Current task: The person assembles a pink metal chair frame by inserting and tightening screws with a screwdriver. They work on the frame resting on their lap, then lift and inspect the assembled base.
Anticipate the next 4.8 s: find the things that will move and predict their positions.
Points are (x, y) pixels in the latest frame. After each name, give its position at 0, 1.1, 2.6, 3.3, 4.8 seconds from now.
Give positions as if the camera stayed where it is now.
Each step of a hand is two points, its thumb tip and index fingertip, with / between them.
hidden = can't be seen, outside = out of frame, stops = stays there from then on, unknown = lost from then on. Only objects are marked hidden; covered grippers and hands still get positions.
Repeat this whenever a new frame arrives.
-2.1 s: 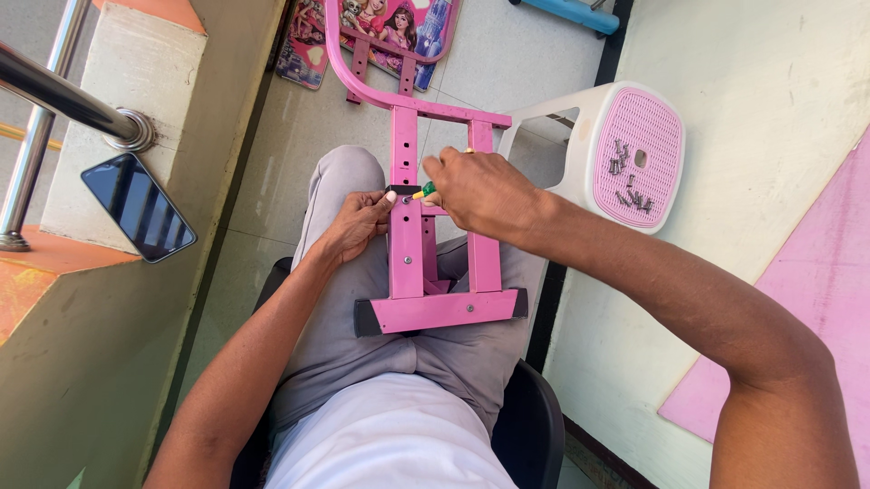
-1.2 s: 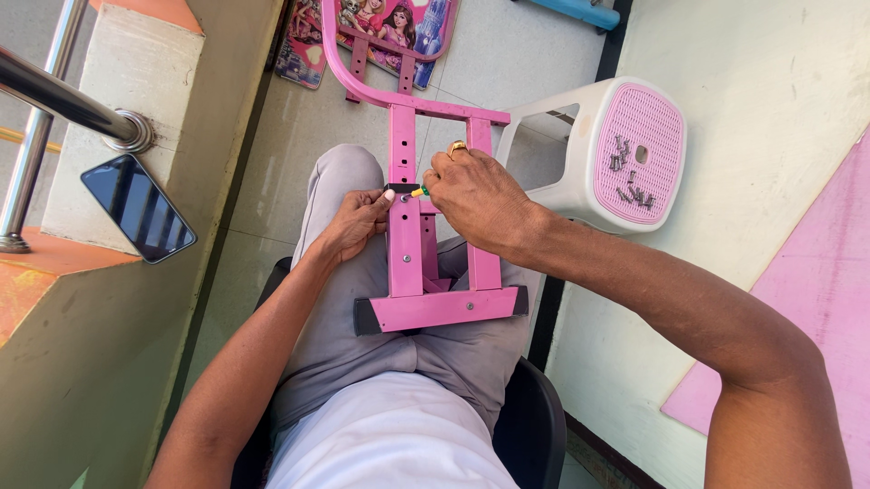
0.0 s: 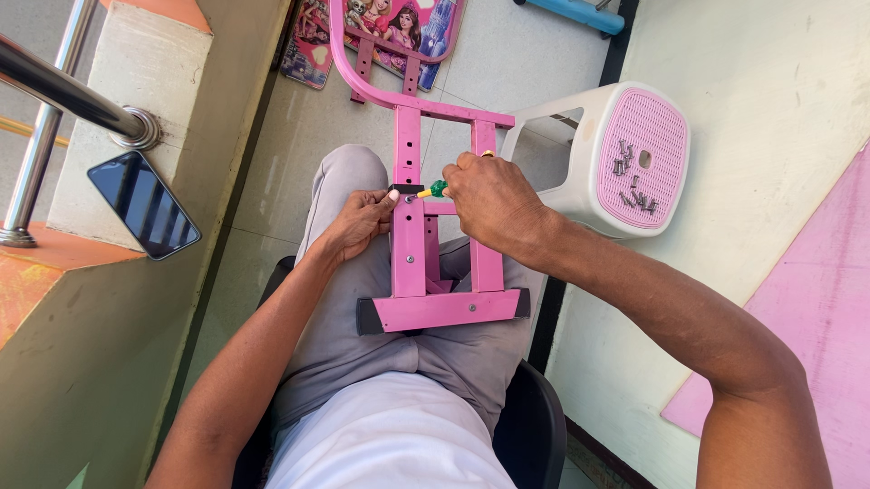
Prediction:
green and yellow screwdriver: (439, 187) (441, 188) (420, 194) (437, 189) (429, 183)
right hand: (454, 199)/(461, 190) (440, 181)/(465, 182) (438, 199)/(437, 189) (435, 178)/(463, 182) (428, 190)/(438, 168)

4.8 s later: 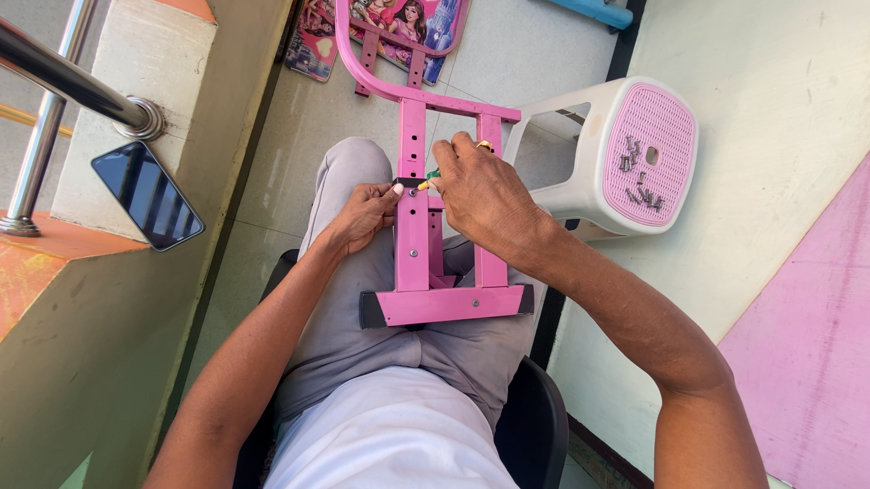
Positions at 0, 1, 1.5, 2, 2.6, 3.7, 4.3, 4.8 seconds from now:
right hand: (433, 184)/(443, 161) (450, 184)/(449, 170) (440, 171)/(460, 166) (436, 169)/(460, 168) (469, 189)/(457, 168) (455, 187)/(448, 167) (438, 176)/(465, 185) (456, 189)/(444, 175)

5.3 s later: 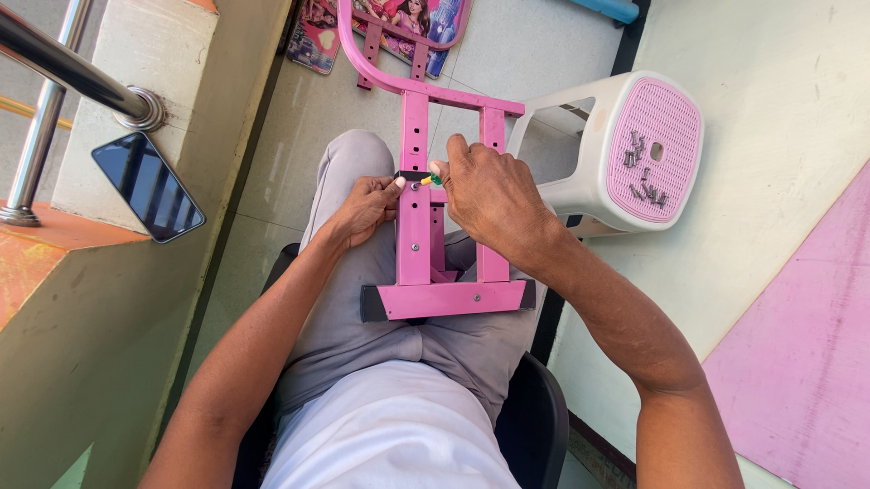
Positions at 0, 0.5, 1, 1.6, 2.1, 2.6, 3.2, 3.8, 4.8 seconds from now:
green and yellow screwdriver: (436, 178) (438, 172) (441, 171) (444, 173) (436, 166) (464, 174) (462, 178) (458, 177) (455, 170)
right hand: (436, 171)/(460, 173) (449, 186)/(445, 161) (438, 176)/(463, 171) (468, 185)/(450, 160) (425, 178)/(430, 151) (458, 178)/(470, 154) (459, 183)/(467, 162) (455, 183)/(462, 165) (453, 180)/(458, 162)

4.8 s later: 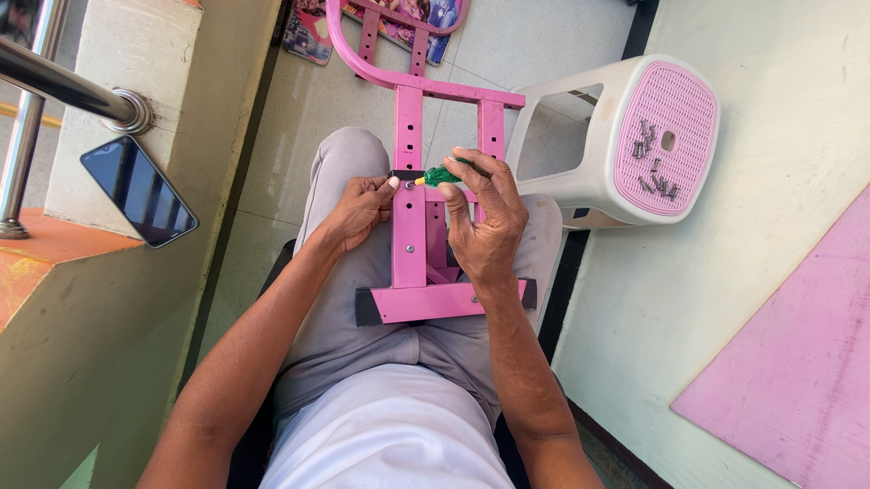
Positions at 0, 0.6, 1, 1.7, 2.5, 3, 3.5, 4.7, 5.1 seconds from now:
right hand: (442, 184)/(446, 165) (438, 175)/(439, 158) (441, 173)/(444, 154) (432, 179)/(442, 160) (442, 171)/(445, 160) (446, 173)/(450, 154) (459, 169)/(462, 151) (441, 180)/(455, 156) (444, 181)/(455, 160)

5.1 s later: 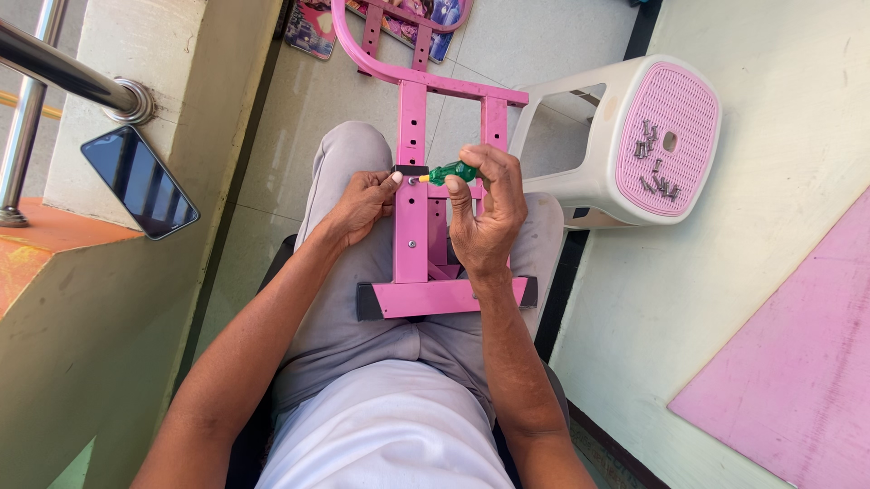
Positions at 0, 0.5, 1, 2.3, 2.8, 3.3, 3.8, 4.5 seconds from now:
green and yellow screwdriver: (451, 173) (452, 173) (453, 175) (443, 167) (445, 167) (450, 166) (459, 168) (423, 183)
pink metal chair frame: (442, 192) (441, 191) (442, 190) (442, 189) (441, 190) (442, 190) (442, 189) (408, 214)
right hand: (448, 178)/(460, 156) (444, 175)/(459, 155) (444, 179)/(462, 155) (448, 170)/(450, 147) (448, 172)/(456, 149) (455, 168)/(458, 145) (459, 170)/(470, 143) (401, 184)/(418, 180)

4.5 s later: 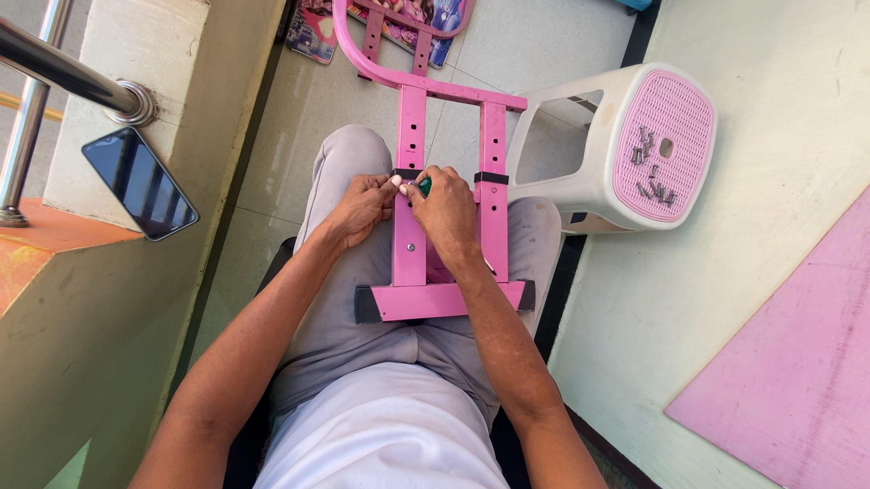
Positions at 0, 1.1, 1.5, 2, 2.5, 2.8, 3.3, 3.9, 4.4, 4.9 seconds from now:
green and yellow screwdriver: (426, 187) (422, 195) (420, 193) (428, 185) (459, 169) (465, 182) (458, 197) (455, 197) (458, 193) (482, 190)
pink metal chair frame: (411, 217) (410, 220) (411, 221) (411, 219) (437, 195) (441, 197) (441, 198) (435, 200) (436, 197) (447, 183)
silver screw: (409, 185) (410, 185) (417, 180) (426, 174) (435, 168) hidden hidden hidden hidden hidden
small metal nut: hidden hidden hidden hidden hidden hidden hidden (370, 181) (359, 191) (425, 184)
left hand: (400, 175)/(411, 190) (399, 176)/(412, 189) (398, 176)/(412, 190) (398, 177)/(412, 190) (397, 177)/(414, 187) (398, 177)/(415, 188) (394, 172)/(409, 188) (364, 178)/(373, 171) (356, 193)/(359, 182) (416, 185)/(425, 175)
right hand: (403, 188)/(420, 185) (404, 195)/(414, 180) (406, 191)/(412, 180) (411, 186)/(419, 183) (435, 170)/(440, 167) (450, 190)/(449, 184) (452, 207)/(448, 195) (450, 210)/(445, 199) (453, 205)/(445, 196) (460, 176)/(456, 171)

